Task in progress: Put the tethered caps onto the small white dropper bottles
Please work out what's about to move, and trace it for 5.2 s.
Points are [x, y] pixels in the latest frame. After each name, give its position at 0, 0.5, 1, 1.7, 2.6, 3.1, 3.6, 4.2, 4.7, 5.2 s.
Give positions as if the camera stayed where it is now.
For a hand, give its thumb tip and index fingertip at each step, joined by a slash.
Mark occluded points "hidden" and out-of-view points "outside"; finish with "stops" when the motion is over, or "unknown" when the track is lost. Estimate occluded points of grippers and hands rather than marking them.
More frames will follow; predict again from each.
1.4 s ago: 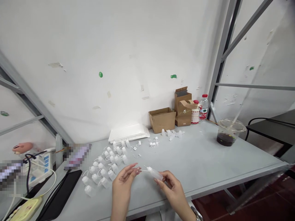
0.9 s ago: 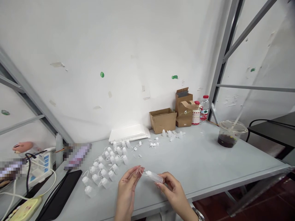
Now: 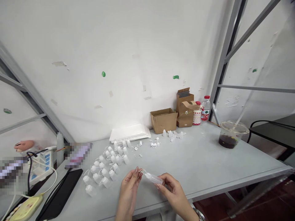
small white dropper bottle with tethered cap: [153, 179] [153, 179] [153, 180] [150, 181] [125, 166] stops
small white dropper bottle: hidden hidden hidden hidden hidden hidden [175, 139] [166, 168] [162, 169] [163, 166]
left hand: [138, 170]/[139, 170] [141, 170]/[143, 172] [142, 171]/[143, 174] [144, 175]/[144, 177] [127, 183]/[131, 178] [149, 179]/[152, 177] [152, 162]/[153, 160] [151, 145]/[150, 143] [150, 146]/[149, 145] [146, 148]/[146, 148]
right hand: [157, 183]/[157, 184] [157, 183]/[156, 184] [156, 185]/[157, 187] [153, 188]/[151, 186] [125, 171]/[127, 167] [180, 135]/[185, 130] [176, 140]/[177, 142] [164, 170]/[163, 167] [160, 171]/[159, 170] [161, 170]/[159, 167]

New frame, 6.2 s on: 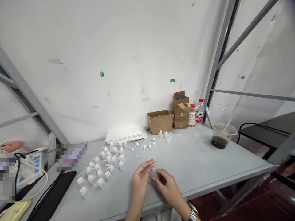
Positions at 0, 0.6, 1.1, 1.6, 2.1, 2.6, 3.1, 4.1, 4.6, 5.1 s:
left hand: [153, 166]/[152, 164] [155, 166]/[156, 167] [156, 166]/[158, 167] [155, 168]/[158, 168] [156, 166]/[160, 165] [152, 164]/[155, 163] [153, 163]/[156, 162] [156, 163]/[160, 164] stops
right hand: [153, 177]/[152, 174] [153, 178]/[151, 178] [155, 177]/[154, 180] [156, 175]/[154, 183] [156, 173]/[155, 179] [155, 174]/[153, 173] [156, 172]/[153, 171] [160, 170]/[154, 177] [157, 175]/[156, 173] [158, 172]/[156, 176]

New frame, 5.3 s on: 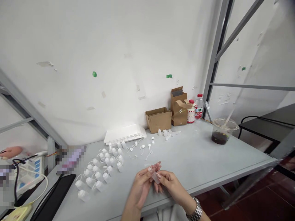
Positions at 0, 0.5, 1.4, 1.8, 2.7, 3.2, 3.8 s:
small white dropper bottle: [155, 177] [157, 174] [154, 173] [158, 172] [165, 162] [163, 163] [159, 167]
thin white cap tether: [148, 166] [145, 164] [146, 162] [151, 160] [161, 150] [158, 154] [152, 154]
small white screw cap: [143, 147] [143, 147] [143, 147] [143, 147] [148, 148] [151, 148] [152, 160]
left hand: [153, 168]/[157, 167] [152, 166]/[156, 163] [150, 166]/[156, 165] [155, 167]/[159, 164] [147, 149]/[152, 150] [151, 149]/[152, 148] [154, 160]/[155, 159]
right hand: [156, 173]/[153, 182] [156, 177]/[154, 175] [156, 174]/[152, 178] [158, 174]/[154, 175] [166, 166]/[161, 167] [165, 167]/[160, 164] [160, 172]/[157, 168]

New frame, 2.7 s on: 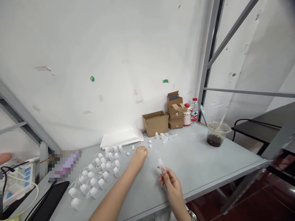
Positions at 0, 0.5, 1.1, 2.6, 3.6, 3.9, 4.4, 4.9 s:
small white dropper bottle: [162, 166] [159, 167] [155, 171] [154, 176] [151, 175] [150, 177] [149, 177] [151, 175]
thin white cap tether: [158, 154] [154, 158] [149, 159] [146, 164] [144, 169] [145, 182] [150, 178] [140, 169]
small white screw cap: [145, 152] [148, 152] [149, 164] [150, 172] [145, 173] [144, 174] [144, 175] [145, 173]
left hand: [144, 153]/[149, 154] [148, 153]/[149, 152] [151, 165]/[152, 163] [150, 169]/[151, 169] [144, 171]/[147, 169] [144, 171]/[146, 168] [149, 177]/[149, 170] [143, 168]/[147, 170]
right hand: [163, 170]/[158, 171] [161, 172]/[157, 169] [157, 176]/[154, 173] [154, 179]/[153, 177] [152, 178]/[151, 176] [151, 178]/[150, 179] stops

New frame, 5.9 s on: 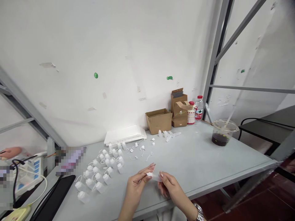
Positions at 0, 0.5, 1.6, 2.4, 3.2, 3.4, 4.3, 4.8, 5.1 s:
small white dropper bottle: [154, 177] [153, 174] [153, 174] [153, 176] [145, 182] [137, 179] [125, 167] stops
thin white cap tether: [146, 176] [143, 164] [142, 172] [142, 173] [142, 172] [138, 171] [132, 163] [130, 159] [130, 159]
small white screw cap: [149, 175] [149, 171] [148, 171] [148, 172] [144, 178] [140, 176] [127, 162] stops
thin white cap tether: [149, 155] [149, 155] [149, 155] [149, 155] [149, 155] [149, 155] [149, 155] [149, 155] [147, 161]
left hand: [152, 174]/[153, 169] [140, 167]/[142, 161] [142, 167]/[143, 164] [142, 167]/[145, 164] [142, 171]/[145, 169] [135, 173]/[136, 166] [125, 175]/[126, 168] [144, 171]/[145, 166] [147, 159]/[151, 151]
right hand: [160, 171]/[158, 185] [158, 175]/[158, 181] [157, 176]/[157, 182] [156, 179]/[156, 184] [148, 187]/[148, 185] [143, 180]/[143, 180] [147, 146]/[147, 141] [158, 131]/[159, 132] [159, 140]/[160, 142]

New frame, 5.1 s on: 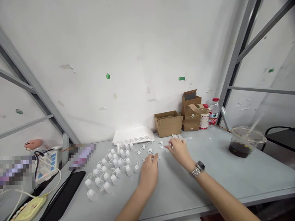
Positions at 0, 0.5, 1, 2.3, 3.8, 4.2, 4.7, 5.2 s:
small white dropper bottle: [167, 145] [169, 177] [168, 164] [163, 166] [154, 186] [157, 187] stops
thin white cap tether: [155, 167] [149, 181] [141, 201] [119, 198] [148, 181] [148, 178] [154, 176] [154, 179]
left hand: [155, 164]/[160, 156] [160, 159]/[165, 163] [146, 190]/[145, 194] [123, 195]/[126, 189] [149, 179]/[150, 178] [154, 179]/[154, 179] [154, 178]/[159, 176] [157, 180]/[159, 176]
right hand: [168, 144]/[169, 146] [168, 179]/[166, 176] [167, 167]/[167, 166] [139, 170]/[138, 169] [154, 190]/[150, 183] [155, 190]/[152, 185] [156, 189]/[154, 195] [157, 189]/[156, 189]

